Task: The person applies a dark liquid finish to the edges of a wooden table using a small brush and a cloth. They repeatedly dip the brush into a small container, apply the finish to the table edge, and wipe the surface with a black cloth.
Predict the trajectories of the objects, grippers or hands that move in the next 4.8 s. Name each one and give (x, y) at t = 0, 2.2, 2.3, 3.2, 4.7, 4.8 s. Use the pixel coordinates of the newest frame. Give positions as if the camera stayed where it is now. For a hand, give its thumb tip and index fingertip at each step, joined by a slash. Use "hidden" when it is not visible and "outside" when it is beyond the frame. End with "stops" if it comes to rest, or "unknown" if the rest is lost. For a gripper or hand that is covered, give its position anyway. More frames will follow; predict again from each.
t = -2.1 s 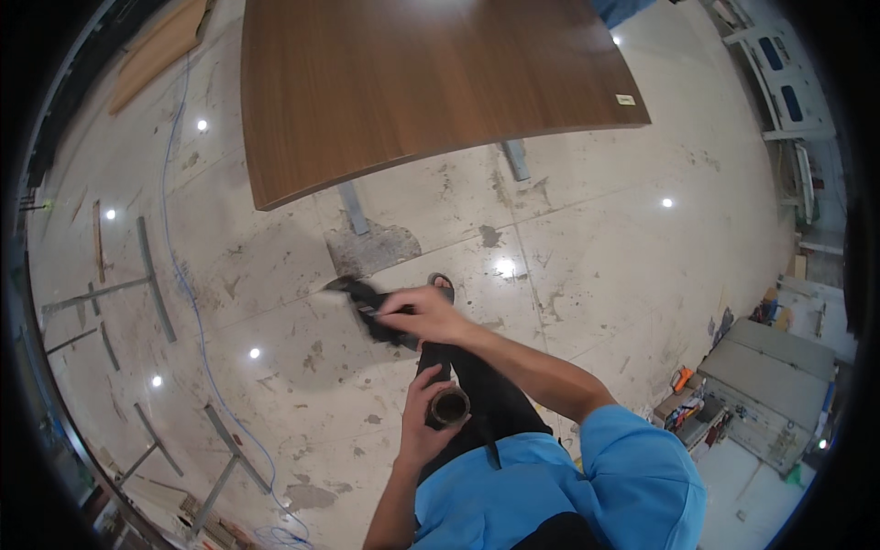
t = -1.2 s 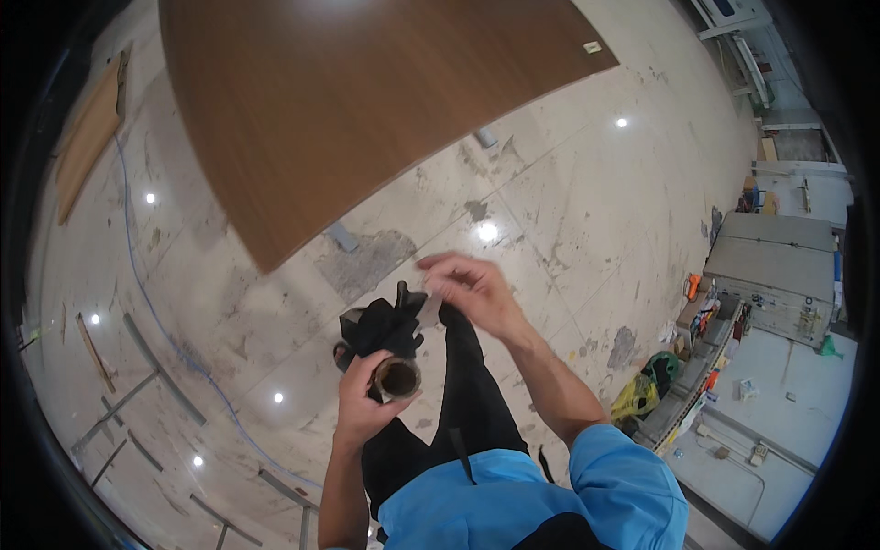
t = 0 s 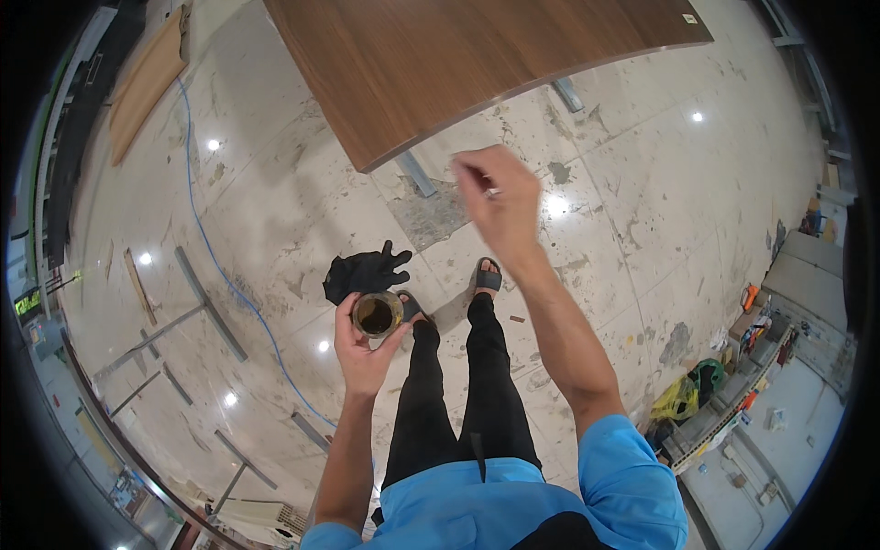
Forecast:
small jar of dark finish: (375, 315) (381, 284) (382, 295) (396, 287) stops
black cloth: (364, 272) (339, 253) (338, 263) (353, 251) stops
small thin brush: (474, 176) (382, 293) (386, 304) (403, 297) (417, 289) (417, 290)
left hand: (405, 330)/(359, 289) (398, 298)/(360, 270) (398, 305)/(359, 276) (410, 302)/(377, 267) (414, 294)/(375, 261) (414, 295)/(374, 262)
right hand: (472, 159)/(471, 153) (404, 301)/(401, 298) (407, 305)/(404, 303) (422, 302)/(420, 301) (443, 297)/(440, 289) (443, 297)/(440, 290)

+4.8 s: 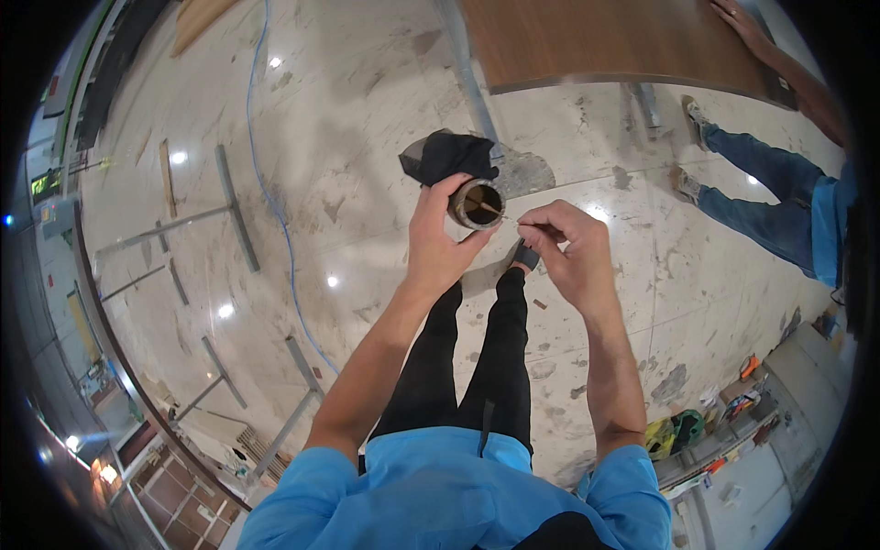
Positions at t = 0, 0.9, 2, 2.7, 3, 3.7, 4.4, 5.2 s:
small jar of dark finish: (477, 205) (459, 195) (469, 199) (468, 201) (464, 203) (450, 209) (441, 209) (433, 209)
black cloth: (450, 157) (450, 150) (461, 156) (459, 158) (454, 159) (437, 166) (427, 166) (428, 168)
small thin brush: (502, 214) (650, 93) (639, 93) (605, 100) (618, 104) (580, 90) (555, 99) (603, 92)
left hand: (488, 223)/(463, 176) (480, 218)/(453, 169) (488, 223)/(462, 173) (489, 225)/(462, 176) (485, 224)/(458, 176) (469, 227)/(439, 183) (460, 227)/(430, 183) (458, 229)/(427, 185)
right hand: (525, 229)/(525, 220) (648, 98)/(649, 95) (648, 103)/(649, 100) (620, 107)/(620, 102) (616, 108)/(618, 105) (567, 106)/(571, 103) (546, 108)/(548, 102) (590, 100)/(592, 95)

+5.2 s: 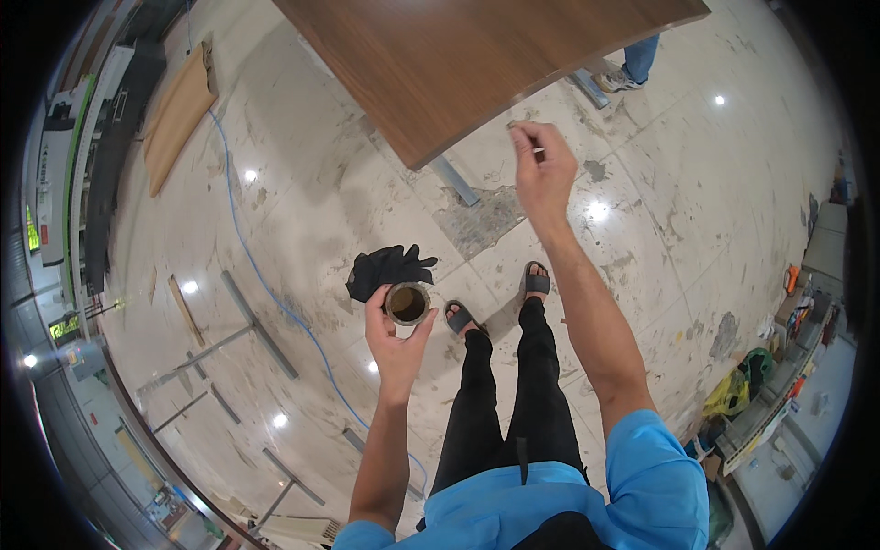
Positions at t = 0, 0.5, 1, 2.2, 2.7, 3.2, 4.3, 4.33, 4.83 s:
small jar of dark finish: (406, 304) (417, 296) (436, 286) (471, 256) (472, 256) (474, 254) (524, 287) (530, 287) (552, 277)
black cloth: (388, 269) (404, 260) (425, 245) (464, 214) (464, 213) (468, 212) (510, 231) (514, 230) (665, 107)
small thin brush: (513, 126) (545, 99) (535, 107) (607, 72) (626, 62) (646, 47) (562, 237) (560, 241) (700, 81)
left hand: (434, 312)/(393, 285) (447, 308)/(403, 274) (465, 298)/(422, 261) (499, 272)/(460, 232) (498, 271)/(460, 233) (500, 270)/(464, 230) (534, 307)/(514, 261) (538, 308)/(523, 262) (565, 300)/(562, 247)
right hand: (504, 141)/(503, 135) (542, 112)/(543, 107) (555, 107)/(554, 103) (608, 81)/(611, 80) (628, 65)/(629, 66) (644, 62)/(645, 62) (565, 231)/(562, 233) (565, 243)/(563, 244) (695, 92)/(688, 97)

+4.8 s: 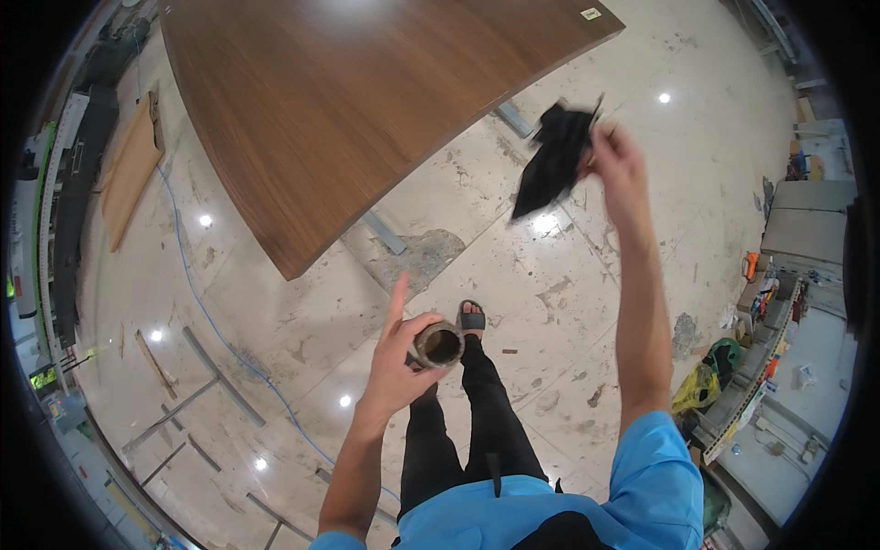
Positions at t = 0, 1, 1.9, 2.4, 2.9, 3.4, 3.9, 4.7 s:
small jar of dark finish: (437, 345) (424, 439) (428, 443) (367, 453) (363, 421) (398, 373) (409, 366) (400, 373)
black cloth: (554, 155) (283, 309) (416, 134) (296, 401) (343, 360) (397, 322) (408, 311) (396, 318)
small thin brush: (595, 118) (262, 352) (397, 156) (295, 392) (342, 378) (453, 156) (454, 165) (432, 190)
left hand: (454, 363)/(442, 319) (429, 453)/(422, 420) (433, 458)/(426, 425) (384, 461)/(359, 435) (376, 436)/(358, 403) (420, 385)/(394, 347) (428, 379)/(405, 337) (420, 384)/(394, 347)
right hand: (589, 133)/(582, 138) (274, 351)/(270, 347) (391, 166)/(389, 159) (307, 397)/(307, 390) (348, 392)/(350, 389) (458, 172)/(461, 169) (456, 175)/(457, 172) (444, 192)/(441, 187)

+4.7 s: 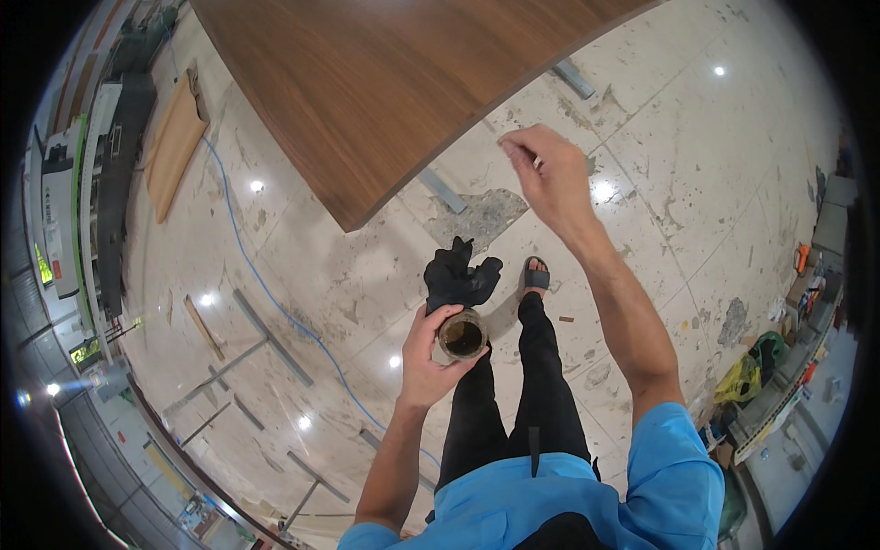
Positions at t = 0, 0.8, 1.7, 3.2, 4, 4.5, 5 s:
small jar of dark finish: (461, 337) (447, 352) (435, 362) (433, 365) (425, 368) (432, 360) (456, 347)
black cloth: (459, 278) (441, 298) (427, 316) (423, 320) (419, 318) (435, 305) (462, 288)
small thin brush: (502, 140) (482, 157) (424, 208) (406, 223) (442, 193) (508, 129) (500, 135)
left hand: (481, 350)/(456, 309) (469, 363)/(441, 325) (453, 374)/(424, 337) (451, 377)/(421, 341) (448, 378)/(416, 343) (453, 372)/(425, 332) (477, 360)/(453, 316)
right hand: (514, 143)/(511, 138) (482, 170)/(482, 164) (434, 214)/(432, 210) (410, 225)/(414, 220) (438, 199)/(440, 195) (506, 137)/(508, 132) (502, 147)/(505, 147)

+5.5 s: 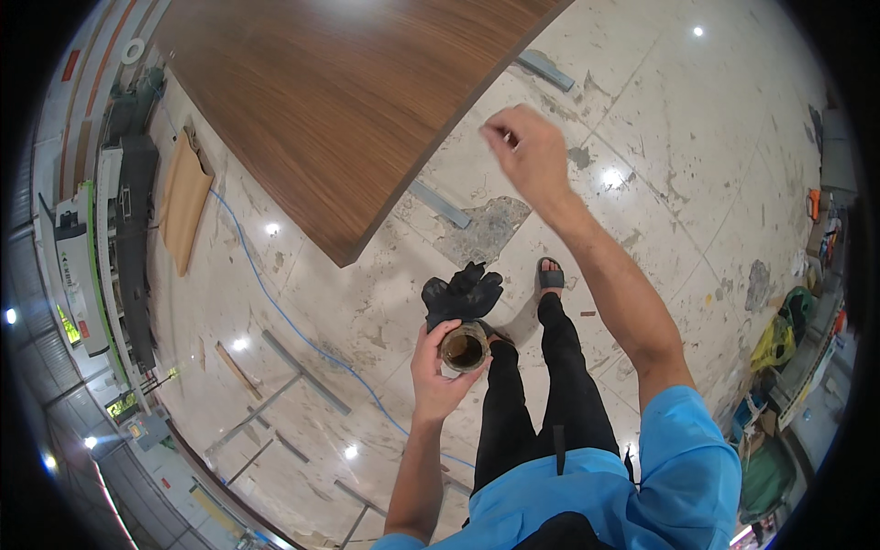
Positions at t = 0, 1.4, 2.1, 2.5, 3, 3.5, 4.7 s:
small jar of dark finish: (463, 351) (475, 335) (476, 332) (472, 335) (501, 325) (483, 351) (431, 429)
black cloth: (462, 294) (477, 278) (481, 276) (474, 284) (478, 267) (495, 38) (375, 240)
small thin brush: (483, 128) (501, 96) (484, 128) (491, 138) (496, 264) (503, 34) (373, 264)
left hand: (486, 362)/(454, 322) (496, 348)/(466, 305) (498, 347)/(470, 305) (492, 350)/(465, 308) (510, 343)/(495, 296) (497, 369)/(473, 326) (446, 435)/(420, 409)
right hand: (486, 136)/(491, 135) (518, 93)/(515, 94) (501, 128)/(500, 125) (497, 148)/(500, 146) (502, 277)/(505, 281) (497, 46)/(504, 50) (381, 272)/(381, 278)

